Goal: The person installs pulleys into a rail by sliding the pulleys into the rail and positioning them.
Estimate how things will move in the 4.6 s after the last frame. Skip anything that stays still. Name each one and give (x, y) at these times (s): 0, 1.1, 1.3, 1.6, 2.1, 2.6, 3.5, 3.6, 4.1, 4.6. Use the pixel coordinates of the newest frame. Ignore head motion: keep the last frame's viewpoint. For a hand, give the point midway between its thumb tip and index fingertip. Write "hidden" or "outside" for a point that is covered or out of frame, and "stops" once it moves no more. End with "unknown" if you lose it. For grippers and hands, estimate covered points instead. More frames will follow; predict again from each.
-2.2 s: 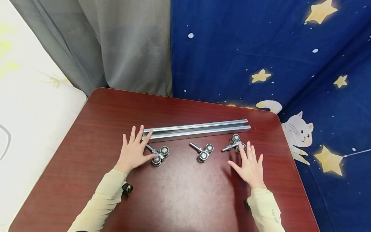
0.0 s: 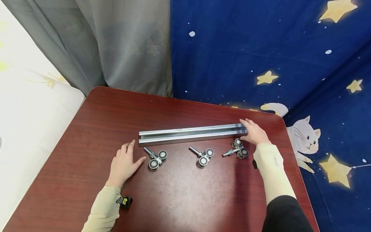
left hand: (135, 149) (140, 149) (140, 150) (141, 150) (144, 149) (145, 149) (144, 149) (144, 149) (145, 148) (149, 148)

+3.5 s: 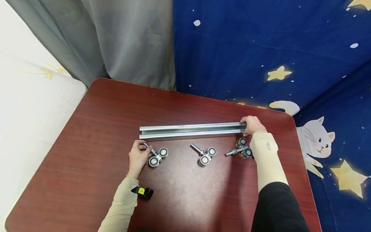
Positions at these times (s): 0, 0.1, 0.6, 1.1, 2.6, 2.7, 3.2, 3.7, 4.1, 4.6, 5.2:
metal four-wheel pulley with bolt: (157, 155) (157, 155) (158, 156) (160, 157) (172, 156) (172, 156) (172, 156) (173, 156) (172, 156) (167, 154) (167, 154)
left hand: (144, 145) (144, 145) (145, 145) (149, 144) (167, 155) (167, 156) (169, 157) (169, 155) (168, 154) (163, 151) (163, 152)

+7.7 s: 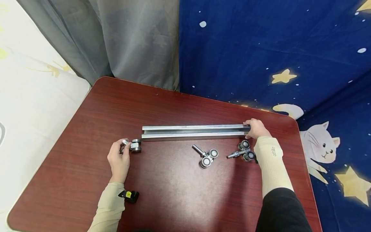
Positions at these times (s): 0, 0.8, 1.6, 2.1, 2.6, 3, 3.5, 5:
metal four-wheel pulley with bolt: (132, 146) (130, 137) (133, 133) (137, 133) (139, 132) (141, 131) (143, 131) (151, 130)
left hand: (124, 142) (122, 133) (127, 128) (131, 128) (135, 128) (136, 127) (139, 127) (147, 127)

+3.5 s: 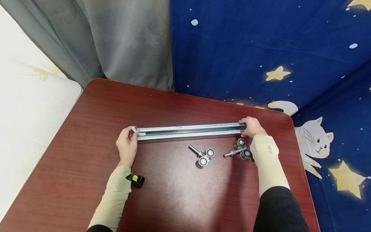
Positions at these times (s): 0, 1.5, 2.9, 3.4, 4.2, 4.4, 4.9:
metal four-wheel pulley with bolt: (138, 133) (145, 132) (154, 132) stops
left hand: (133, 130) (142, 129) (150, 129) (153, 128) stops

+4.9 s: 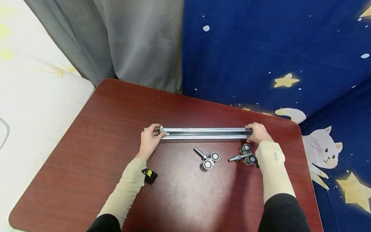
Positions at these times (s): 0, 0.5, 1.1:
left hand: (160, 130) (155, 134) (155, 136)

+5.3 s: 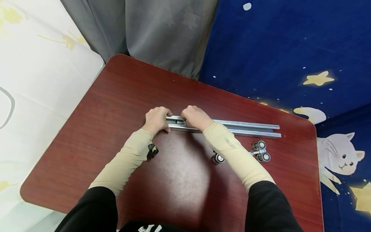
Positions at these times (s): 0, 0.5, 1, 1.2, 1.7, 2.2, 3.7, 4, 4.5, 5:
metal four-wheel pulley with bolt: (181, 122) (186, 122) (193, 122) (197, 123) (206, 124) (216, 125) (242, 128) (247, 128) (252, 129) (257, 129)
right hand: (184, 122) (188, 123) (196, 124) (200, 124) (207, 125) (216, 127) (243, 129) (246, 129) (253, 130) (258, 130)

